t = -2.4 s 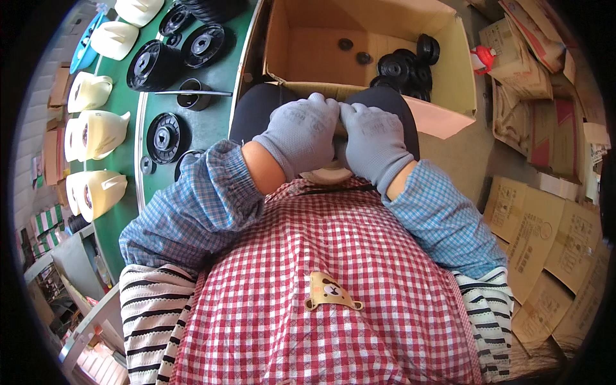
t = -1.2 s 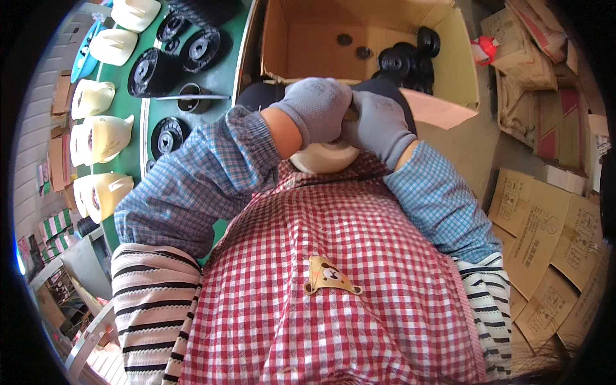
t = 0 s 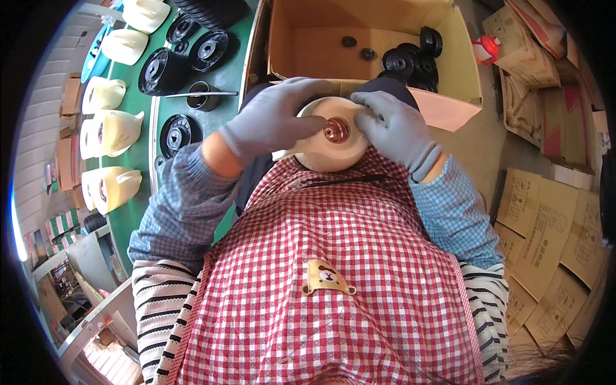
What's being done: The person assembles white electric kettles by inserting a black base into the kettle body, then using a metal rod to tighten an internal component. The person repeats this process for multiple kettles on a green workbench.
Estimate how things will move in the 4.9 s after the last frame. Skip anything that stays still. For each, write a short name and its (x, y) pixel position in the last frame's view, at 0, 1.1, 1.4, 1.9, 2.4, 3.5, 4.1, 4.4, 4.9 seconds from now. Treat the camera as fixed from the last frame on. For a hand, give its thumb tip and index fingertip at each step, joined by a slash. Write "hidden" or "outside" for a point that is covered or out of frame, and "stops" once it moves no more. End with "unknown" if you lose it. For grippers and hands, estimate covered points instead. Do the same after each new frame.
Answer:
white kettle with black base: (330, 135) (336, 124) (333, 136) (325, 142) (330, 142) (330, 151) (329, 144) (332, 141) (328, 127)
left hand: (321, 122)/(331, 82) (269, 131)/(284, 154) (292, 138)/(317, 148) (290, 162)/(314, 164) (291, 164)/(302, 174) (323, 129)/(323, 101) (329, 122)/(324, 95) (258, 133)/(264, 136) (273, 129)/(304, 141)
right hand: (355, 119)/(357, 97) (373, 115)/(366, 97) (373, 126)/(365, 103) (362, 132)/(362, 99) (358, 109)/(354, 83) (330, 129)/(337, 80) (335, 116)/(338, 88) (353, 111)/(351, 100) (368, 100)/(363, 90)

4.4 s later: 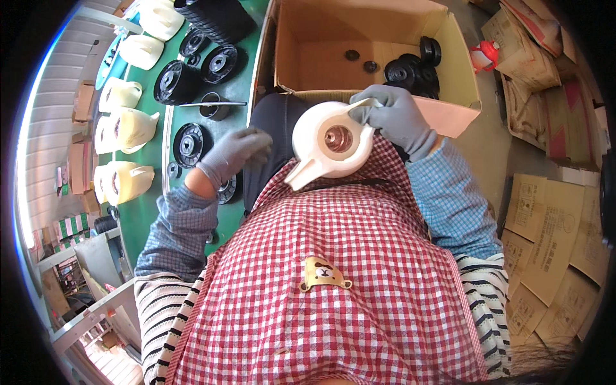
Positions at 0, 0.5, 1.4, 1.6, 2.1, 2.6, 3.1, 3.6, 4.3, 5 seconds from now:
white kettle with black base: (333, 140) (326, 123) (323, 137) (322, 137) (313, 130) (299, 119) (333, 140) (340, 144) stops
metal rod socket wrench: (214, 105) (214, 105) (214, 105) (214, 105) (214, 105) (214, 105) (214, 105) (237, 102) (356, 109) (333, 80)
left hand: (266, 136)/(272, 140) (279, 131)/(309, 143) (271, 146)/(287, 157) (270, 151)/(290, 168) (277, 146)/(299, 145) (282, 146)/(292, 123) (265, 145)/(263, 126) (219, 104)/(215, 104) (331, 104)/(325, 98) (393, 138)/(401, 105)
right hand: (353, 113)/(351, 104) (361, 98)/(357, 90) (360, 102)/(354, 103) (362, 103)/(354, 104) (357, 113)/(354, 102) (359, 149)/(358, 115) (359, 130)/(347, 109) (330, 78)/(316, 44) (375, 111)/(359, 92) (407, 49)/(337, 69)

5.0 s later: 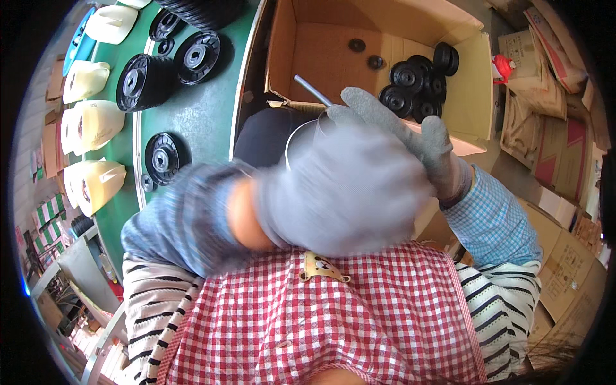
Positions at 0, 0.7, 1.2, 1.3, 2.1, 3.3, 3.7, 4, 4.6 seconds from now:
white kettle with black base: (300, 144) (300, 144) (300, 144) (300, 144) (326, 148) (160, 163) (214, 168) (227, 171) (190, 170)
metal rod socket wrench: (337, 117) (346, 122) (344, 135) (347, 135) (392, 60) (184, 97) stops
left hand: (395, 206)/(413, 169) (349, 212)/(334, 204) (302, 148)/(296, 139) (318, 140)/(294, 140) (283, 188)/(302, 175) (181, 214)/(178, 178) (210, 241)/(197, 187) (251, 223)/(223, 188) (220, 228)/(216, 180)
right hand: (445, 116)/(344, 99) (355, 86)/(359, 108) (374, 132)/(400, 131) (373, 129)/(397, 131) (411, 75)/(404, 90) (137, 146)/(137, 76) (200, 109)/(189, 89) (219, 119)/(199, 98) (176, 143)/(146, 101)

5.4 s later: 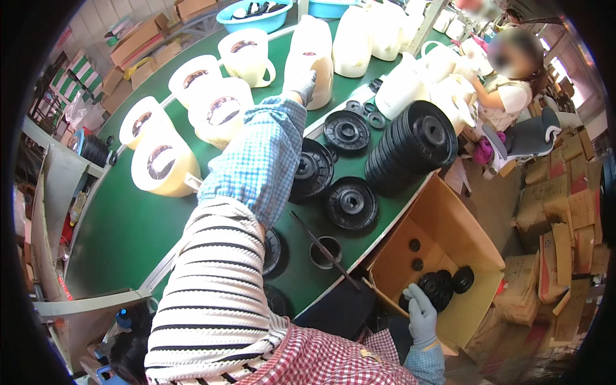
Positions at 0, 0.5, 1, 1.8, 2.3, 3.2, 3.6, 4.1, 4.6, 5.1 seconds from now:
white kettle body with silver liner: (246, 57) (247, 54) (265, 56) (274, 311) (223, 299) (301, 314) (327, 347) (332, 371) (337, 349) (349, 369)
round black kettle base: (351, 203) (351, 203) (351, 203) (351, 203) (359, 195) outside outside (382, 377) (398, 347) (396, 382)
left hand: (334, 73)/(321, 72) (251, 55)/(250, 50) (244, 90)/(261, 70) (286, 312)/(303, 299) (255, 295)/(271, 283) (306, 323)/(328, 310) (328, 348)/(346, 337) (338, 359)/(355, 350) (292, 294)/(322, 303) (308, 292)/(346, 314)
right hand: (411, 302)/(411, 289) (410, 317)/(409, 307) (454, 244)/(445, 185) (314, 334)/(303, 286) (374, 205)/(387, 201) outside/(339, 365) outside/(420, 383) outside/(392, 375) (359, 357)/(385, 354) outside/(417, 378)

